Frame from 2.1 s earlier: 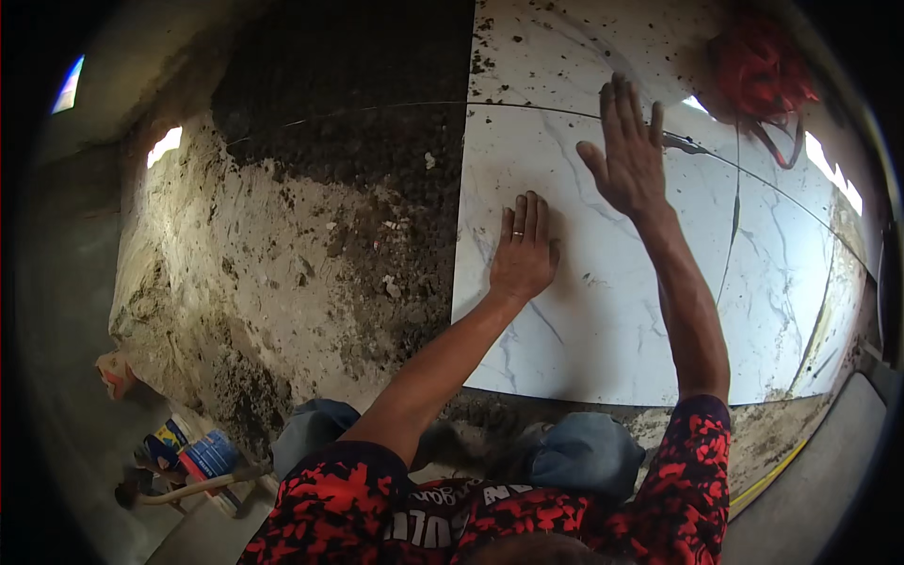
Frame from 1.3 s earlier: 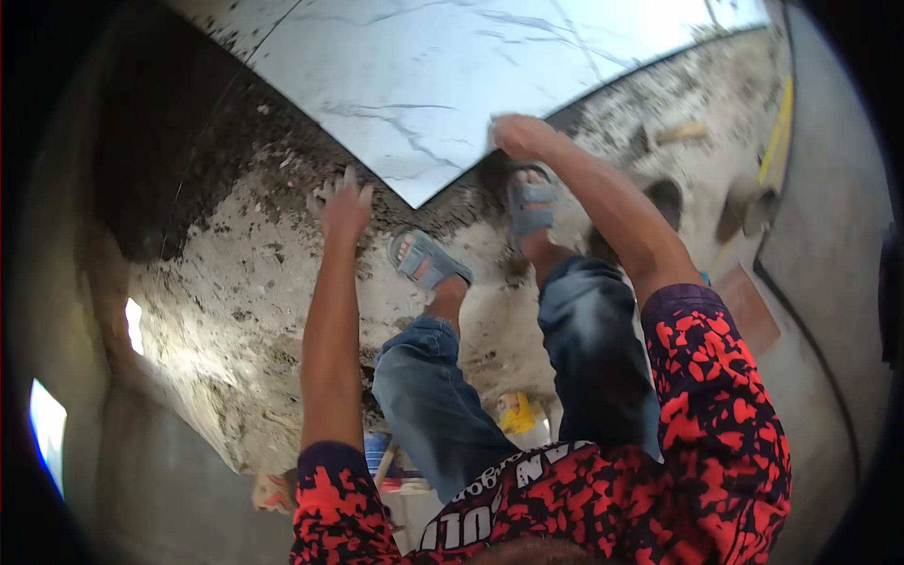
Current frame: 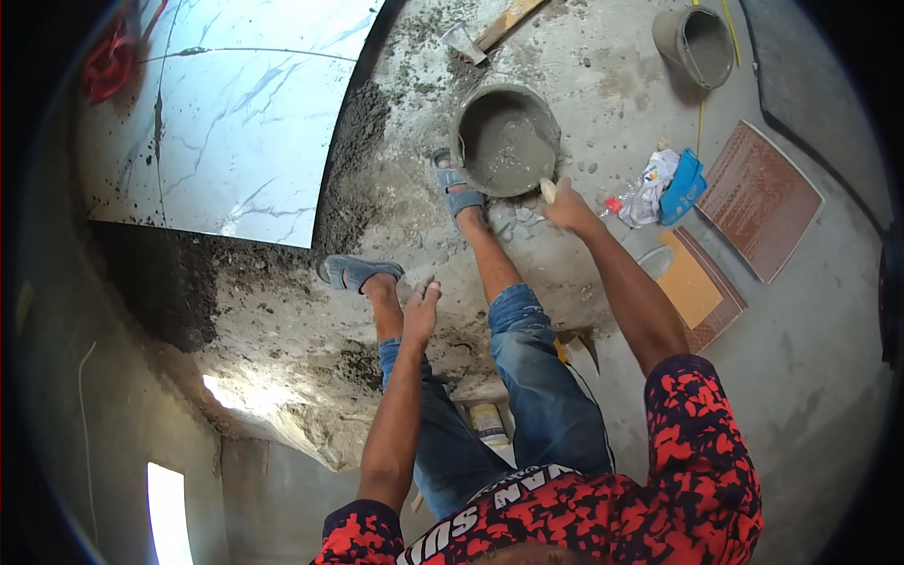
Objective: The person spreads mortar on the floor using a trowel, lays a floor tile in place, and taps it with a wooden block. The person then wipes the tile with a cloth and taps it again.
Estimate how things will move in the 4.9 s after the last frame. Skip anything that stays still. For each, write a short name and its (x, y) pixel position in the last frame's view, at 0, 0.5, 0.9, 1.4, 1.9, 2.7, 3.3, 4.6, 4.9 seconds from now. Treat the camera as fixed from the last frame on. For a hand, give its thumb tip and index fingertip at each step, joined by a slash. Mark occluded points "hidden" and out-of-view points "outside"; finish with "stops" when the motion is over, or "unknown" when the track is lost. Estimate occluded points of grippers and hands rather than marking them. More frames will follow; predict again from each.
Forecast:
steel trowel with wooden handle: (545, 185) (573, 189) (495, 129) (385, 99) (339, 176) (337, 256) (406, 80) (339, 231) (332, 181)
left hand: (433, 281)/(432, 275) (381, 286)/(377, 278) (386, 284)/(382, 277) (399, 317)/(403, 310) (386, 325)/(392, 317) (400, 321)/(409, 311) (402, 317)/(412, 305) (450, 293)/(458, 281) (436, 295)/(447, 279)
right hand: (544, 202)/(558, 188) (619, 218)/(614, 198) (518, 183)/(537, 157) (387, 124)/(400, 113) (348, 207)/(363, 183) (361, 257)/(362, 243) (437, 82)/(429, 62) (334, 213)/(331, 197) (326, 173)/(325, 153)

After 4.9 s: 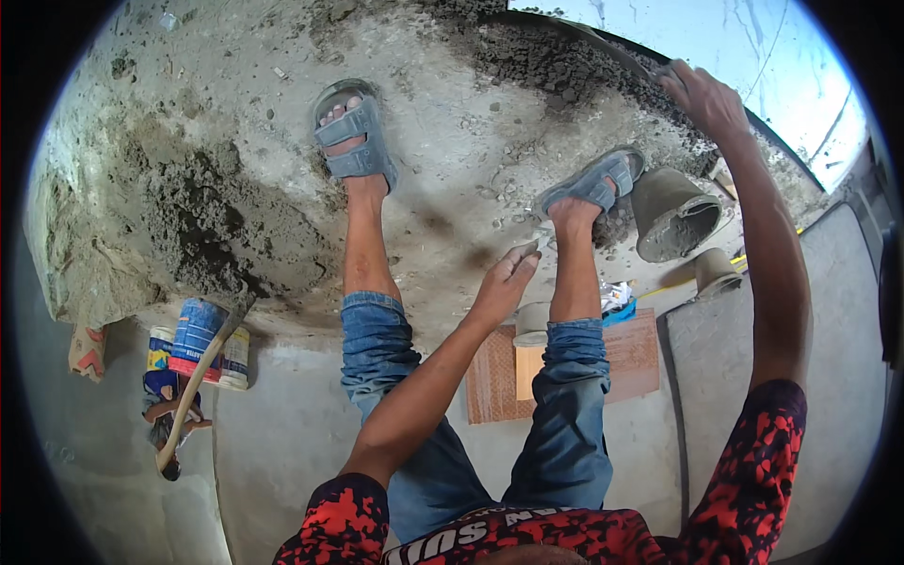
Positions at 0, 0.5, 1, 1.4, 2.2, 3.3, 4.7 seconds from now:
steel trowel with wooden handle: (621, 56) (603, 47) (635, 110) (635, 95) (743, 148) (729, 152) (735, 130)
left hand: (534, 255)/(534, 244) (543, 246)/(541, 233) (533, 247)/(529, 235) (539, 248)/(530, 234) (535, 244)/(528, 235) (526, 244)/(516, 234) (535, 247)/(527, 233)
right hand: (664, 73)/(675, 67) (646, 59)/(655, 45) (677, 129)/(683, 119) (675, 105)/(683, 95) (763, 154)/(767, 148) (750, 187)/(753, 180) (734, 140)/(714, 144)

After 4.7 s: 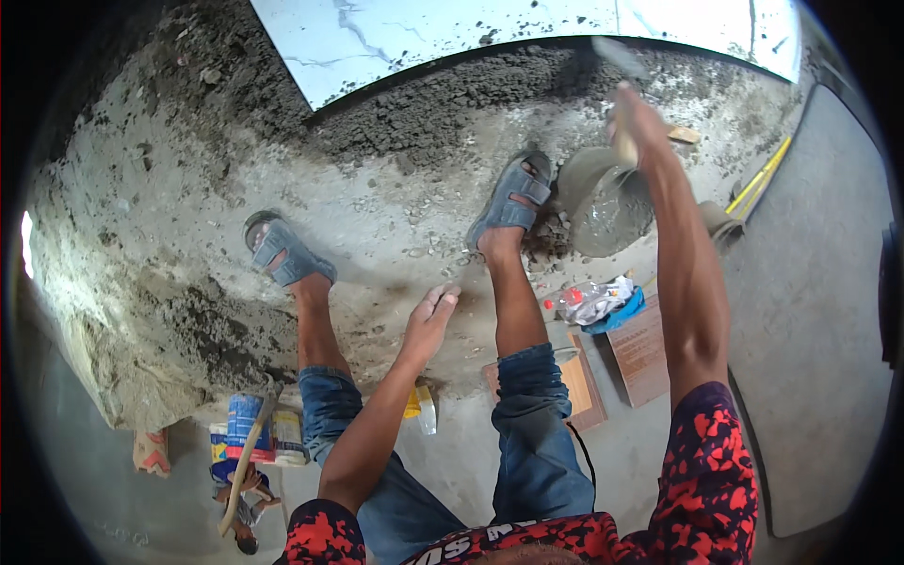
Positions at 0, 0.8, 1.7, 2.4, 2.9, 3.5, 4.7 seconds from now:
steel trowel with wooden handle: (620, 68) (331, 75) (261, 17) (276, 101) (256, 46) outside (283, 62)
left hand: (451, 293)/(450, 280) (430, 277)/(439, 259) (373, 280)/(396, 252) (346, 279)/(370, 245) stops
right hand: (622, 80)/(608, 97) (371, 122)/(395, 94) outside (268, 77)/(308, 45) (244, 19)/outside outside (300, 64)/(329, 30)

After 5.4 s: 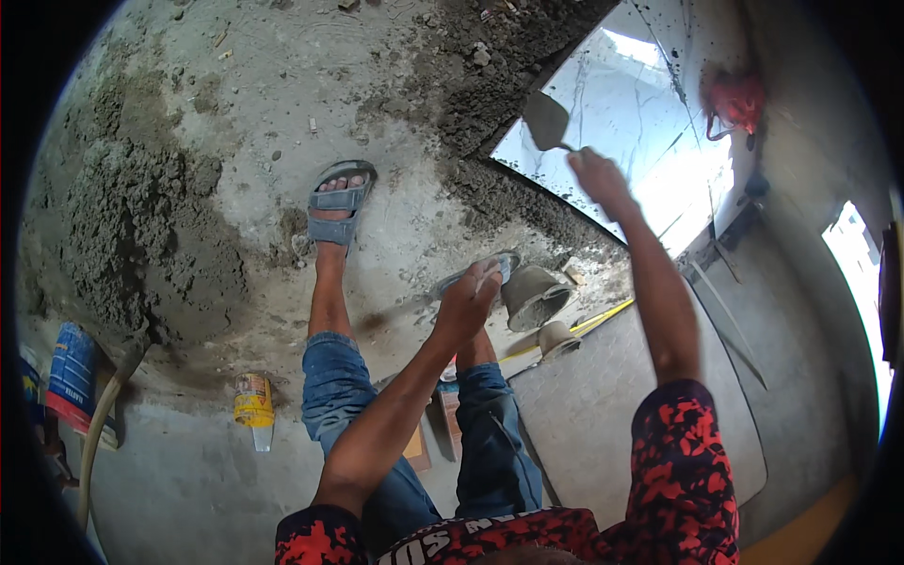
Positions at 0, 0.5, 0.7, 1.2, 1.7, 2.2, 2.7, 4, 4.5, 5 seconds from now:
steel trowel with wooden handle: (549, 126) (641, 20) (575, 76) (642, 12) (638, 14) (642, 13) (614, 38) (520, 124) (481, 73) (463, 82)
right hand: (568, 153)/(576, 160) (644, 47)/(648, 56) (581, 109)/(588, 119) (639, 27)/(639, 47) (642, 33)/(643, 52) (653, 32)/(662, 47) (617, 68)/(635, 77) (511, 158)/(527, 159) (474, 113)/(489, 116) (471, 130)/(485, 121)

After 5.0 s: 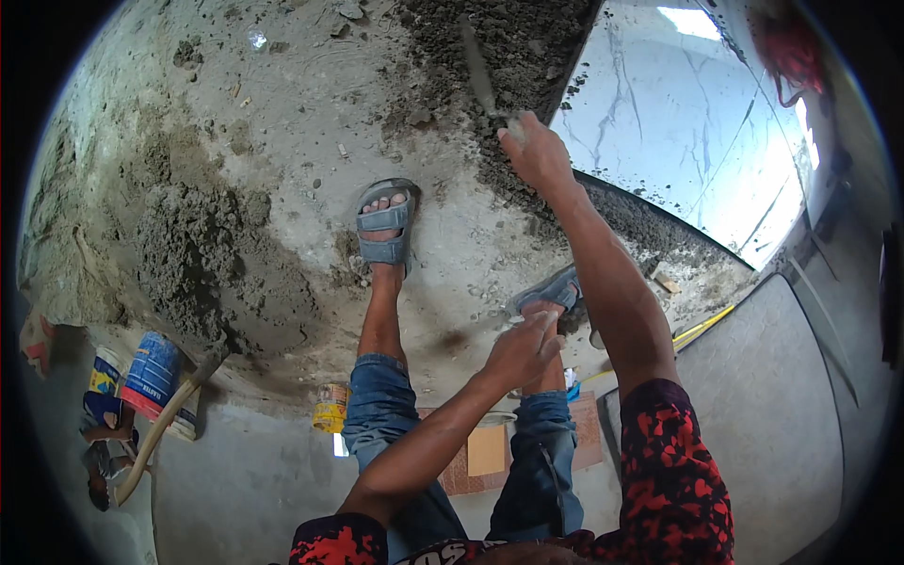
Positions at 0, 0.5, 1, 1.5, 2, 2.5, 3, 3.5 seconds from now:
steel trowel with wooden handle: (482, 82) (471, 123) (379, 28) (544, 123) (548, 74) (577, 22) (385, 70) (308, 146)
right hand: (503, 131)/(519, 119) (516, 161)/(522, 136) (392, 60)/(410, 42) (539, 156)/(548, 156) (554, 108)/(558, 115) (617, 43)/(623, 59) (434, 89)/(448, 85) (353, 167)/(360, 155)

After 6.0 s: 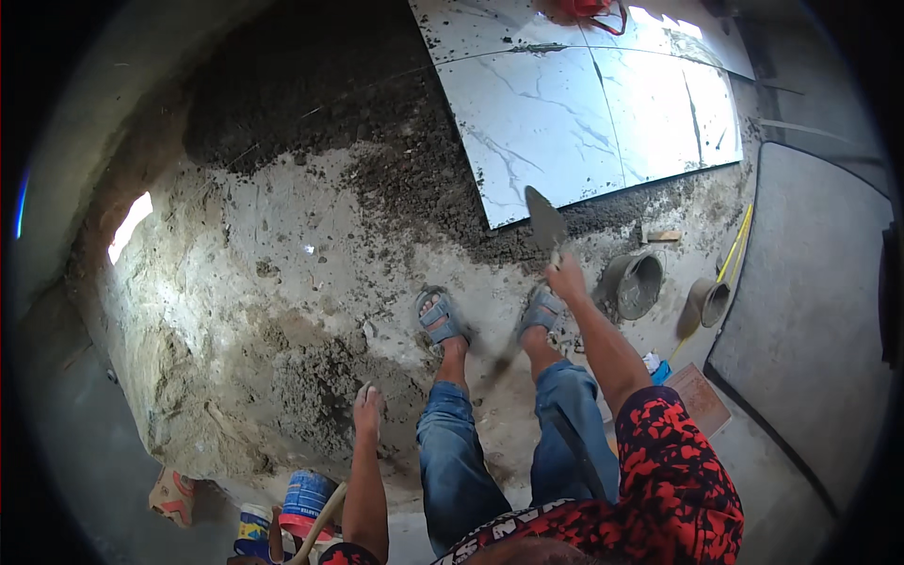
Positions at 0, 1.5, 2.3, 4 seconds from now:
steel trowel with wooden handle: (547, 226) (578, 68) (440, 105) (484, 67)
left hand: (371, 382)/(370, 377) (470, 177)/(473, 139) (496, 173)/(492, 146) (332, 102)/(334, 87)
right hand: (549, 262)/(560, 250) (584, 81)/(579, 85) (462, 118)/(460, 120) (490, 86)/(491, 84)

